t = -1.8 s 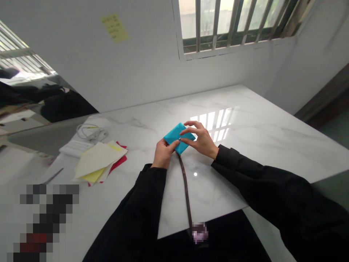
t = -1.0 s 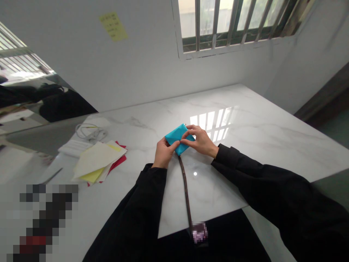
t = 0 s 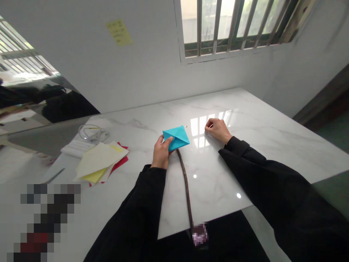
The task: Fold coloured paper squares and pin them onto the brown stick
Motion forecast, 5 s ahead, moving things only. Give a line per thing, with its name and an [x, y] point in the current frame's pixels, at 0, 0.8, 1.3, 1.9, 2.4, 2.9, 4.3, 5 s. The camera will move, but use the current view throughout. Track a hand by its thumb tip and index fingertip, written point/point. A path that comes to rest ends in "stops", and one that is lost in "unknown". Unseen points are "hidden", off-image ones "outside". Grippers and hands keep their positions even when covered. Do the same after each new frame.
blue paper square: [176, 138] [167, 134] [170, 132] [176, 133] [179, 133] [180, 134] [183, 133] hidden
small metal pin: [206, 129] [198, 129] [190, 127] hidden hidden hidden hidden [191, 127]
left hand: [174, 137]/[170, 135] [159, 133]/[162, 135] [173, 138]/[167, 132] [169, 132]/[171, 138] [178, 137]/[174, 135] [173, 138]/[166, 134] [172, 137]/[167, 131] unknown
right hand: [207, 128]/[207, 129] [201, 129]/[198, 130] [196, 130]/[190, 127] [190, 132]/[187, 120] [194, 134]/[184, 132] [194, 134]/[186, 123] [194, 125]/[191, 122] [199, 123]/[198, 119]

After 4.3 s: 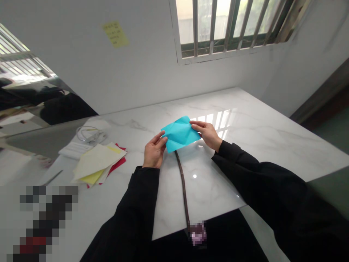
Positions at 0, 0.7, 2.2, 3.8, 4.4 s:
blue paper square: [181, 134] hidden [137, 101] hidden [210, 119]
stack of red, yellow and white papers: [100, 164] [100, 164] [138, 129] hidden [215, 120]
right hand: [191, 126]/[189, 123] [196, 123]/[196, 119] [181, 137]/[180, 122] unknown

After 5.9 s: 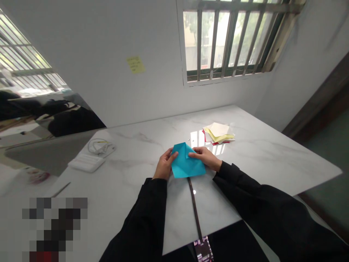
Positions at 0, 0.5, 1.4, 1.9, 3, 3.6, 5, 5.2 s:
blue paper square: [187, 162] [189, 153] [194, 148] [193, 148] [191, 149] [180, 144] [181, 147] [180, 149]
left hand: [177, 152]/[178, 148] [184, 157]/[185, 150] [186, 157]/[183, 147] [190, 160]/[187, 159] [189, 157]/[185, 154] [183, 153]/[178, 152] [181, 152]/[175, 146] [176, 151]/[169, 144]
right hand: [189, 154]/[187, 154] [191, 151]/[190, 149] [193, 147]/[193, 146] [192, 149]/[191, 149] [189, 151]/[189, 151] [188, 153]/[190, 154] [191, 149]/[195, 153] [190, 150]/[195, 155]

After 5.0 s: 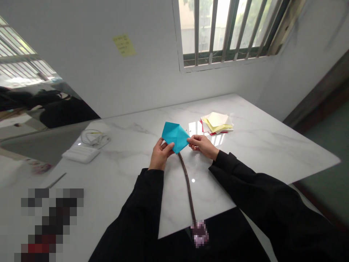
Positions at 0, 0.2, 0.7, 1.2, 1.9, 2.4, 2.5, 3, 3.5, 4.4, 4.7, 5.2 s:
blue paper square: [176, 138] [174, 140] [176, 143] [175, 145] [182, 148] stops
left hand: [176, 143]/[170, 137] [170, 141]/[164, 135] [174, 142]/[168, 144] [171, 139]/[169, 137] [178, 142]/[179, 141] [180, 146]/[176, 142] [180, 146]/[176, 142] [181, 147]/[176, 140] [184, 150]/[175, 137] [181, 148]/[174, 139] stops
right hand: [186, 139]/[191, 144] [185, 141]/[191, 146] [184, 142]/[190, 146] [182, 145]/[188, 147] [181, 148]/[182, 146] [181, 147]/[180, 146] [181, 147]/[180, 146] [181, 146]/[180, 146] [182, 142]/[182, 143] [189, 134]/[187, 133] stops

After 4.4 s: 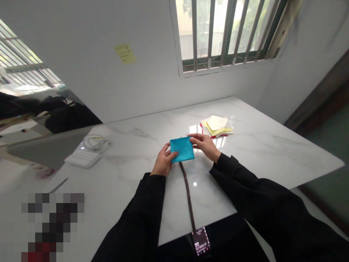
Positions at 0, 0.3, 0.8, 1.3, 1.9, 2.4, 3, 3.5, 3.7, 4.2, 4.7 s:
blue paper square: [182, 149] [182, 150] [183, 150] [181, 150] [179, 153] [178, 156] [181, 154] [182, 154] [181, 154] [180, 155] [182, 152]
left hand: [181, 152]/[175, 143] [181, 152]/[175, 143] [182, 151]/[176, 143] [179, 149]/[173, 140] [173, 144]/[172, 145] [172, 147]/[172, 144] [173, 145]/[172, 144] [176, 147]/[172, 144] [180, 150]/[175, 144] [182, 152]/[177, 146] [174, 145]/[172, 148]
right hand: [189, 138]/[187, 137] [188, 142]/[188, 138] [188, 140]/[187, 139] [189, 141]/[187, 140] [186, 142]/[187, 144] [184, 146]/[184, 145] [181, 158]/[180, 143] [181, 155]/[182, 147] [181, 156]/[181, 147] [180, 154]/[179, 149] [181, 152]/[181, 147]

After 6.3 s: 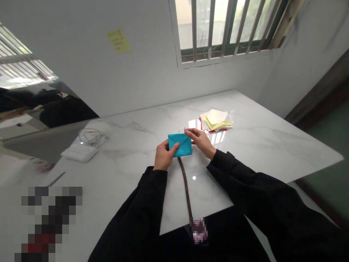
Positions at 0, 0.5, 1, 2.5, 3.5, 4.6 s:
blue paper square: [180, 145] [184, 150] [185, 151] [176, 146] [180, 143] [179, 142]
left hand: [181, 143]/[179, 141] [187, 149]/[184, 144] [186, 147]/[183, 144] [177, 141]/[175, 140] [181, 145]/[178, 140] [180, 143]/[177, 139]
right hand: [184, 132]/[183, 133] [183, 137]/[183, 140] [182, 138]/[183, 141] [185, 133]/[188, 141] [180, 141]/[183, 144] [180, 142]/[186, 146]

